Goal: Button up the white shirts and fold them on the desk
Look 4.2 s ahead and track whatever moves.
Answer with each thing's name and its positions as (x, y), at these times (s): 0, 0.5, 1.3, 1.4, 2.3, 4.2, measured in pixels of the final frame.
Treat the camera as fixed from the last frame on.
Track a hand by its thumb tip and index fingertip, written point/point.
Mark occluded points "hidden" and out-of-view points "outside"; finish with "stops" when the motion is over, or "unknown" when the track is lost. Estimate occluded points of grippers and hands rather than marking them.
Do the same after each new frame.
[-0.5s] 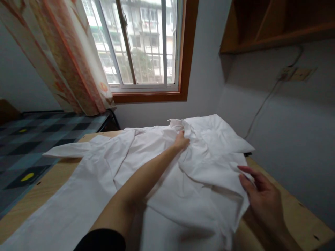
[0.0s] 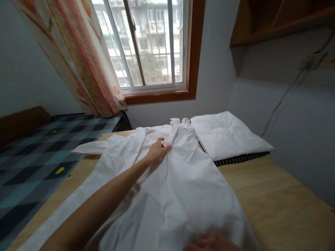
white long-sleeved shirt: (160, 188) (158, 186) (163, 184) (163, 183) (158, 183) (168, 178)
left hand: (170, 148)/(166, 140) (160, 144)/(160, 140) (170, 139)/(172, 136) (163, 139)/(170, 137) (153, 138)/(156, 136) (187, 159)/(183, 145)

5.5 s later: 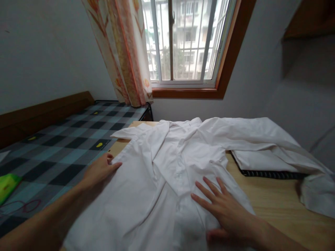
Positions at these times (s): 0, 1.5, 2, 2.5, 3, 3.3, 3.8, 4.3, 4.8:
white long-sleeved shirt: (173, 181) (189, 175) (181, 185) (181, 175) (181, 175) (185, 168) (182, 168) (179, 166) (184, 168)
right hand: (209, 243)/(191, 197) (215, 207)/(203, 190) (174, 173)/(168, 156) (175, 176)/(170, 160) (173, 177)/(169, 161) (188, 142)/(189, 132) (219, 142)/(221, 135) (177, 144)/(179, 136) (185, 150)/(185, 140)

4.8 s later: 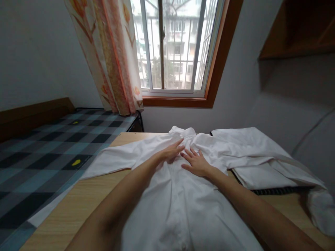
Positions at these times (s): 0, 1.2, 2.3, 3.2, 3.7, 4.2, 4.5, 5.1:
white long-sleeved shirt: (181, 188) (179, 183) (182, 179) (181, 182) (181, 182) (182, 182) (181, 185) (182, 187)
left hand: (185, 145)/(184, 138) (172, 164)/(173, 161) (174, 136)/(168, 133) (162, 131)/(163, 130) (166, 129)/(166, 130) (165, 129)/(163, 132) (162, 139)/(160, 137) (153, 151)/(150, 148)
right hand: (181, 166)/(180, 153) (195, 145)/(190, 134) (196, 136)/(197, 138) (204, 136)/(202, 135) (203, 132)/(199, 131) (201, 131)/(201, 138) (206, 143)/(203, 137) (205, 152)/(205, 149)

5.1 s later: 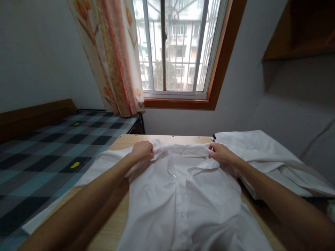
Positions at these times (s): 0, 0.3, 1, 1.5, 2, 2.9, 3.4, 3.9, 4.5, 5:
left hand: (153, 154)/(151, 151) (150, 154)/(148, 146) (152, 144)/(149, 139) (151, 144)/(151, 144) (180, 139)/(176, 134) (187, 223)/(188, 185) unknown
right hand: (208, 156)/(208, 153) (211, 147)/(213, 150) (217, 145)/(217, 144) (217, 147)/(220, 146) (185, 142)/(190, 138) (198, 166)/(198, 161) (184, 150)/(184, 143) (195, 144)/(193, 140) (188, 149)/(188, 142) (199, 145)/(200, 135)

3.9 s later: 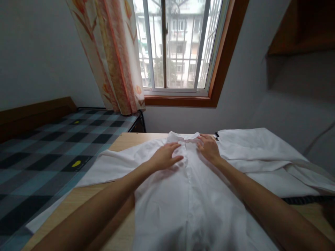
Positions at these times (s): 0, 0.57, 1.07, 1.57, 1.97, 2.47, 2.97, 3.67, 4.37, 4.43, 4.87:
white long-sleeved shirt: (188, 190) (189, 187) (187, 187) (188, 187) (188, 188) (186, 188) (186, 183) stops
left hand: (184, 158)/(183, 148) (191, 151)/(183, 140) (188, 150)/(190, 142) unknown
right hand: (197, 143)/(196, 138) (190, 148)/(191, 140) (202, 144)/(203, 133) (196, 137)/(196, 132) (190, 142)/(192, 136) (187, 145)/(189, 148) (187, 143)/(186, 143) (189, 139)/(188, 140) stops

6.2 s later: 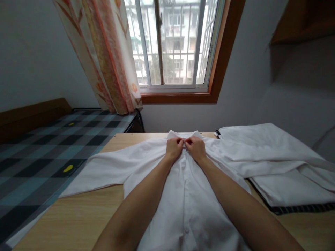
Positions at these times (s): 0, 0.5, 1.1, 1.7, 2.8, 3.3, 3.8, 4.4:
white long-sleeved shirt: (186, 190) (185, 190) (185, 187) (183, 186) (188, 209) (188, 209) (188, 209) (188, 206)
left hand: (184, 140)/(185, 141) (182, 140)/(183, 139) (177, 137)/(168, 130) (169, 136)/(170, 135) (186, 189)/(186, 168) (184, 185)/(185, 168) (183, 186)/(186, 179) (180, 161)/(182, 162)
right hand: (186, 141)/(185, 143) (189, 138)/(189, 139) (194, 142)/(200, 135) (189, 141)/(192, 135) (194, 146)/(193, 142) (204, 190)/(201, 189) (217, 187)/(216, 188) (189, 167)/(191, 162)

